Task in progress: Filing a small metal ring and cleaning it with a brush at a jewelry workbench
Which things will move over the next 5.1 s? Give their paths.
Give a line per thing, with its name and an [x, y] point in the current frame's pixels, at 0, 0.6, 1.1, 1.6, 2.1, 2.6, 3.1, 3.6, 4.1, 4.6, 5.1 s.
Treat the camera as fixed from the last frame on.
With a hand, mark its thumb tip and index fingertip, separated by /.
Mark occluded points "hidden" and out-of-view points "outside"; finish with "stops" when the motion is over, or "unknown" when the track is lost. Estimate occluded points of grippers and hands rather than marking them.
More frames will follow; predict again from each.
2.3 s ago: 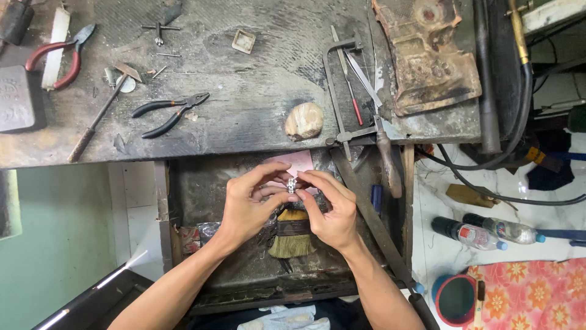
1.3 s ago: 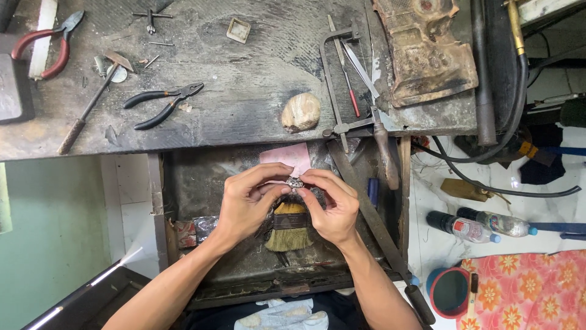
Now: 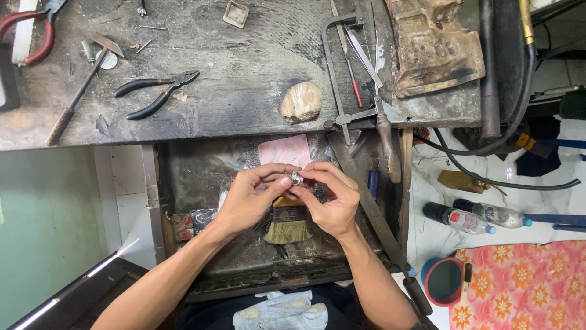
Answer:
small silver ring: [296, 178] [296, 178] [279, 152] [252, 118] [252, 118] [252, 118] [252, 118] [252, 118] hidden hidden hidden
jeweler's saw with wooden handle: [360, 115] [360, 115] [360, 115] [360, 115] [360, 115] [360, 115] [361, 115] [408, 25] [405, 21] stops
yellow-handled bristle brush: [288, 219] [288, 219] [288, 219] [288, 219] [288, 219] [288, 219] [288, 219] [288, 219] [288, 219] [283, 233] [357, 192]
needle file with red handle: [347, 57] [347, 57] [347, 57] [347, 57] [347, 57] [347, 57] [347, 57] [347, 57] [347, 57] [347, 57] [342, 37]
left hand: [290, 181]/[299, 169] [293, 187]/[297, 166] [277, 163]/[278, 144] [276, 216]/[280, 229] [310, 232]/[336, 186] [242, 188]/[257, 159] [262, 199]/[270, 177] [253, 191]/[266, 172] [256, 120]/[263, 114] [290, 86]/[283, 85] [336, 29]/[331, 36]
right hand: [292, 183]/[301, 174] [297, 180]/[304, 170] [317, 169]/[316, 178] [293, 213]/[266, 178] [328, 176]/[301, 179] [315, 180]/[320, 167] [370, 133]/[387, 113] [434, 35]/[440, 9] [339, 103]/[344, 93] [285, 247]/[294, 223] [359, 206]/[374, 192]

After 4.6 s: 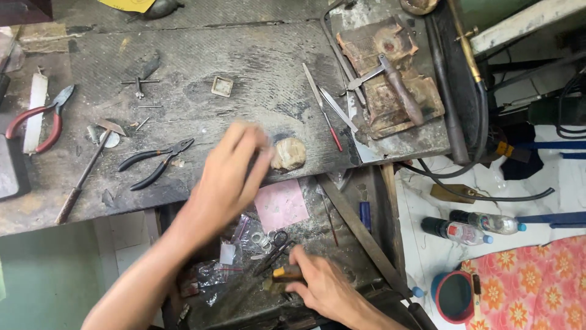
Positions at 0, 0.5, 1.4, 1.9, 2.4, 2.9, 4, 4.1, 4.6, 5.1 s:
small silver ring: hidden hidden [252, 207] [251, 222] [256, 212] [250, 210] [241, 214] [241, 215] [238, 210] [246, 220]
yellow-handled bristle brush: [284, 278] [350, 236] [329, 169] [305, 195] [325, 178] [315, 147] hidden hidden [246, 200] [275, 222]
needle file with red handle: [322, 108] [315, 94] [253, 53] stops
left hand: [273, 152]/[267, 150] [308, 91]/[304, 98] [254, 221]/[251, 216] [254, 234]/[247, 236] [248, 216]/[257, 203] [218, 210]/[240, 188] [203, 216]/[232, 196] [207, 216]/[232, 197] [227, 218]/[240, 198] [253, 232]/[244, 211]
right hand: [287, 291]/[293, 265] [350, 246]/[362, 232] [377, 172]/[328, 165] [346, 209]/[303, 188] [339, 191]/[317, 180] [329, 140]/[328, 105] [261, 185]/[207, 158] [266, 193]/[212, 164] [296, 206]/[265, 193] [302, 231]/[295, 207]

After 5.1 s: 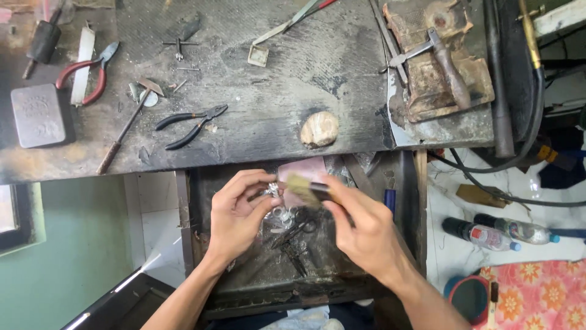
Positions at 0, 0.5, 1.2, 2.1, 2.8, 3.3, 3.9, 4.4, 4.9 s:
small silver ring: [273, 190] [259, 199] [278, 192] [326, 132] [321, 105] stops
yellow-handled bristle brush: [307, 189] [308, 246] [301, 238] stops
needle file with red handle: [295, 20] [295, 20] [295, 20] [361, 119] [332, 153] [321, 139] [320, 113] [317, 136] [320, 108]
left hand: [281, 200]/[274, 179] [257, 181]/[262, 192] [281, 199]/[289, 185] [323, 141]/[323, 129] [316, 109]/[321, 98] [314, 108]/[311, 107] [308, 105]/[301, 111] [316, 106]/[306, 111] [315, 108]/[306, 113]
right hand: [330, 203]/[326, 178] [316, 243]/[318, 221] [333, 44]/[317, 39] [379, 153]/[374, 141] [327, 173]/[337, 151] [313, 164]/[322, 146] [313, 141]/[318, 124] [313, 165]/[313, 149] [318, 134]/[316, 121]

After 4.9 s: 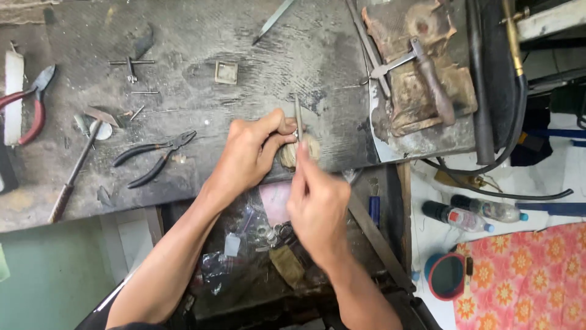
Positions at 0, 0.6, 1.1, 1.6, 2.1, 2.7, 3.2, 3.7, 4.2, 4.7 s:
needle file with red handle: [299, 135] [299, 171] [313, 170] [300, 146] [299, 159] [297, 175] [312, 161] [298, 163] [299, 132] [296, 161]
right hand: [299, 165]/[296, 151] [295, 200]/[302, 185] [312, 200]/[318, 179] [292, 177]/[288, 161] [294, 184]/[291, 170] [295, 199]/[299, 183] [310, 190]/[319, 169] [292, 193]/[297, 176] [297, 165]/[295, 146] [286, 185]/[288, 170]

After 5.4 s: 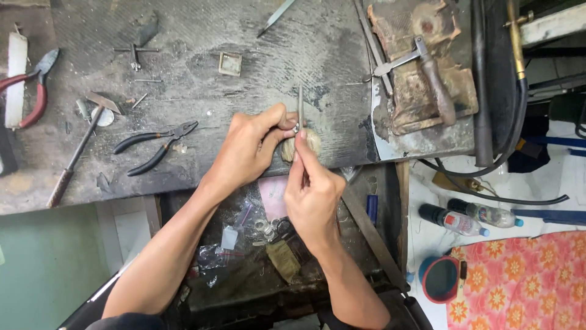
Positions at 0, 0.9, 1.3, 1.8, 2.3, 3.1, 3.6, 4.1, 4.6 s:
small silver ring: [296, 128] [295, 128] [295, 130] [311, 153] [305, 145] stops
needle file with red handle: [300, 126] [300, 152] [300, 138] [319, 181] [311, 179] [311, 134] [310, 146] [311, 159] [309, 171]
left hand: [293, 131]/[286, 136] [294, 131]/[286, 136] [286, 130]/[280, 135] [313, 156]/[312, 149] [308, 155]/[305, 137] [306, 152]/[304, 143] stops
right hand: [300, 156]/[298, 139] [299, 182]/[293, 167] [301, 166]/[297, 147] [317, 208]/[325, 184] [309, 207]/[315, 185] [316, 163]/[305, 152] [313, 178]/[305, 164] [311, 187]/[305, 174] [309, 199]/[303, 187]

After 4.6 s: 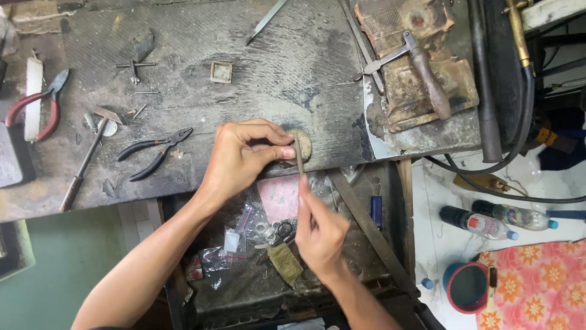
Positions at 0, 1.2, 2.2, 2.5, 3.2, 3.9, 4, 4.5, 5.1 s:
needle file with red handle: [300, 171] [298, 135] [301, 141] [300, 143] [296, 173] [295, 179] [300, 145] [296, 130] [293, 127]
right hand: [301, 199]/[294, 186] [304, 164]/[294, 153] [296, 172]/[293, 154] [290, 174]/[291, 155] [285, 199]/[282, 185] [287, 204]/[291, 188] [293, 176]/[289, 165] [302, 160]/[294, 145] [298, 160]/[289, 143]

